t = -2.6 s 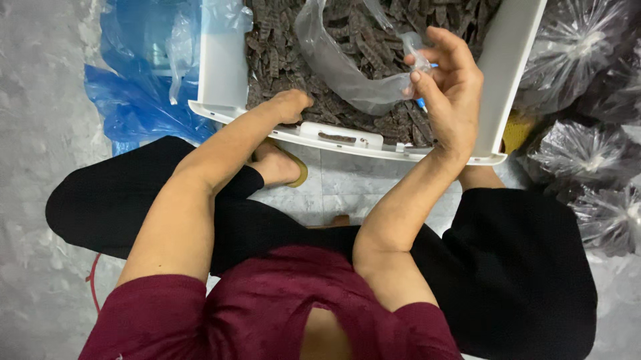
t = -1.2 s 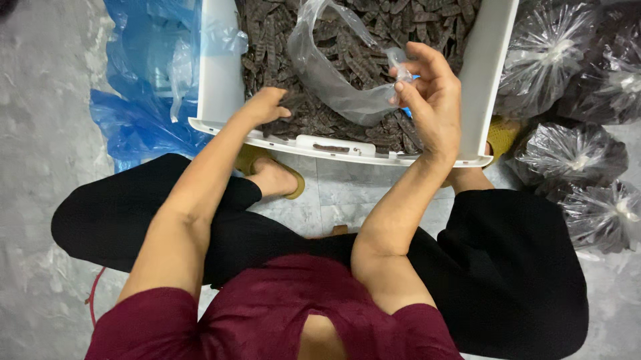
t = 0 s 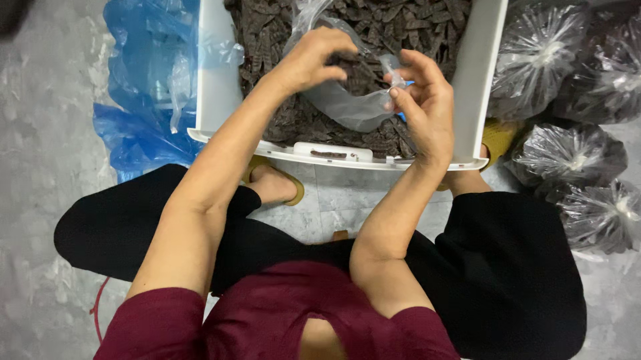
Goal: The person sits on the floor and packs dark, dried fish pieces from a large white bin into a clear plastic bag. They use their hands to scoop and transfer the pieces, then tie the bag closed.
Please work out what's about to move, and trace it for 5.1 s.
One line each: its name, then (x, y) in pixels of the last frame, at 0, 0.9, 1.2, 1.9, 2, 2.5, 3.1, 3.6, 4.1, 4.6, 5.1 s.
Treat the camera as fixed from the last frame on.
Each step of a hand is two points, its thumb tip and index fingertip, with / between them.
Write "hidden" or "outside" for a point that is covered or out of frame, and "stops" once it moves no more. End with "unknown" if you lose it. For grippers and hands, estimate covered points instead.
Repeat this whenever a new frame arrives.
clear plastic bag: (349, 85) (376, 82) (385, 95) (401, 98) (398, 98) (383, 106) (386, 107) (385, 110) (389, 104) (389, 99) (377, 94)
handful of dark dried fish pieces: hidden hidden hidden hidden hidden hidden hidden (322, 55) (335, 7) (415, 77) hidden
left hand: (347, 77)/(354, 48) (290, 65)/(259, 40) (270, 54)/(264, 34) (304, 62)/(283, 32) (306, 62)/(296, 42) (309, 49)/(298, 35) (308, 47)/(304, 39) (318, 57)/(320, 54) (357, 3)/(371, 24) (403, 94)/(408, 86) (316, 55)/(289, 10)
right hand: (393, 91)/(404, 54) (468, 77)/(498, 51) (478, 79)/(502, 60) (517, 50)/(537, 25) (518, 55)/(532, 37) (442, 59)/(438, 53) (460, 60)/(457, 54) (455, 65)/(453, 59) (452, 90)/(454, 72) (468, 69)/(474, 51) (460, 67)/(466, 50)

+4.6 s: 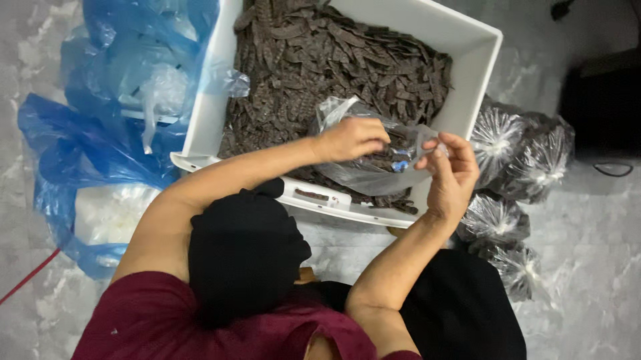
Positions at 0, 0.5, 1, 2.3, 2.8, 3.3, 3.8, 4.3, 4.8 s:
clear plastic bag: (369, 155) (360, 149) (361, 149) (360, 149) (357, 150) (356, 150) (358, 150) stops
left hand: (377, 150)/(382, 143) (296, 89)/(279, 42) (289, 106)/(293, 108) (285, 77)/(280, 59) (283, 70)/(273, 56) (281, 77)/(272, 66) (276, 103)/(270, 89) (294, 114)/(292, 95) (313, 72)/(307, 50)
right hand: (436, 149)/(441, 136) (431, 145)/(437, 134) (431, 148)/(437, 138) (417, 142)/(421, 130) (416, 144)/(420, 132) (411, 143)/(415, 132) stops

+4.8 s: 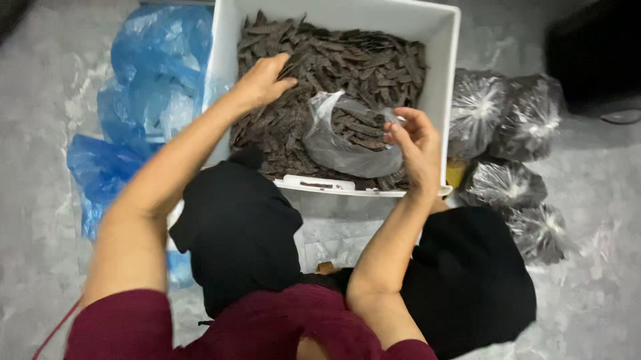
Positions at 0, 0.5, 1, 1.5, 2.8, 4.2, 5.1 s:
left hand: (299, 83)/(291, 66) (351, 127)/(359, 125) (358, 123)/(361, 119) (250, 145)/(249, 136) (259, 136)/(263, 115) (244, 141)/(247, 130) (294, 144)/(288, 124)
right hand: (394, 123)/(397, 110) (411, 123)/(417, 107) (407, 121)/(413, 108) (441, 140)/(447, 133) (412, 143)/(420, 135) (408, 139)/(417, 125) (412, 122)/(419, 107)

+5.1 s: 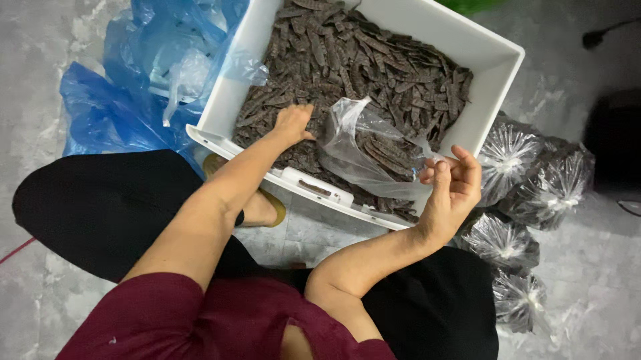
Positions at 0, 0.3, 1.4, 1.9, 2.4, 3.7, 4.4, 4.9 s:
clear plastic bag: (373, 150) (375, 150) (381, 160) (374, 156) (370, 153) (371, 152) (373, 152) (376, 157)
left hand: (310, 133)/(311, 110) (297, 129)/(309, 111) (376, 160)/(393, 126) (327, 101)/(329, 102) (292, 158)/(293, 155) (298, 93)/(281, 82) (288, 97)/(281, 80) (304, 88)/(304, 69)
right hand: (442, 161)/(455, 148) (442, 163)/(455, 151) (435, 160)/(454, 144) (438, 161)/(456, 145) (434, 163)/(454, 148) (433, 168)/(449, 155) (432, 163)/(447, 150) (425, 167)/(441, 151)

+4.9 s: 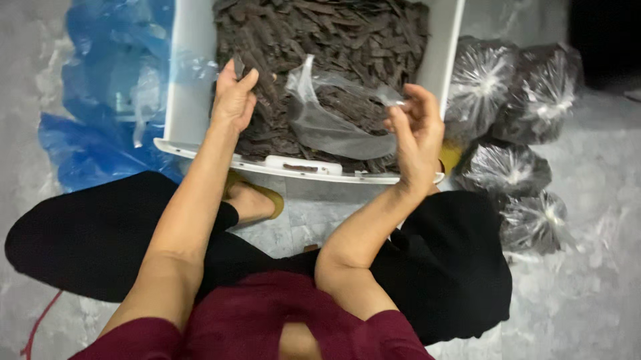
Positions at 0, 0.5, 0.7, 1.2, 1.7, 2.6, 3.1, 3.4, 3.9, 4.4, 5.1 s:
clear plastic bag: (343, 114) (350, 116) (346, 118) (338, 111) (338, 113) (338, 113) (339, 111) (338, 111) (339, 110) (342, 113) (348, 126)
left hand: (259, 70)/(253, 52) (356, 121)/(365, 98) (341, 106)/(344, 99) (265, 113)/(274, 92) (263, 105)/(271, 98) (260, 84)/(250, 64) (239, 129)/(227, 118) (248, 117)/(237, 104) (251, 130)/(245, 116) (274, 83)/(275, 62) (362, 130)/(377, 103)
right hand: (393, 109)/(405, 88) (400, 102)/(422, 81) (400, 106)/(419, 85) (401, 102)/(419, 81) (399, 105)/(417, 86) (402, 105)/(419, 86) (403, 102)/(419, 84) (401, 102)/(417, 84) (400, 103)/(416, 84) (396, 109)/(411, 88) (397, 110)/(412, 91)

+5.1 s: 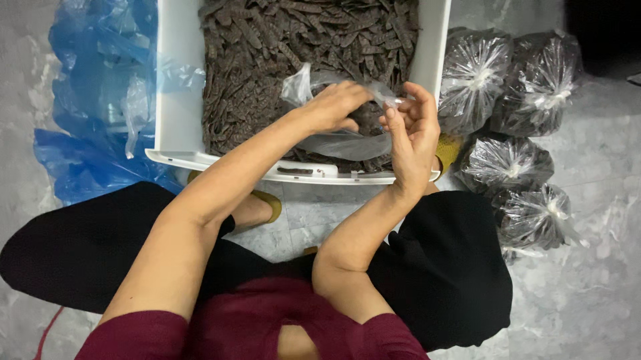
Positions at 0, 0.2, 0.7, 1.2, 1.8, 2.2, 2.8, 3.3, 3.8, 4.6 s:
clear plastic bag: (340, 125) (339, 120) (330, 112) (332, 112) stops
left hand: (357, 127)/(371, 99) (346, 96)/(351, 86) (254, 103)/(210, 70) (255, 106)/(246, 101) (263, 120)/(243, 95) (251, 95)/(246, 89) (250, 105)/(250, 91) (258, 93)/(267, 67) (250, 103)/(255, 87) (261, 111)/(266, 95)

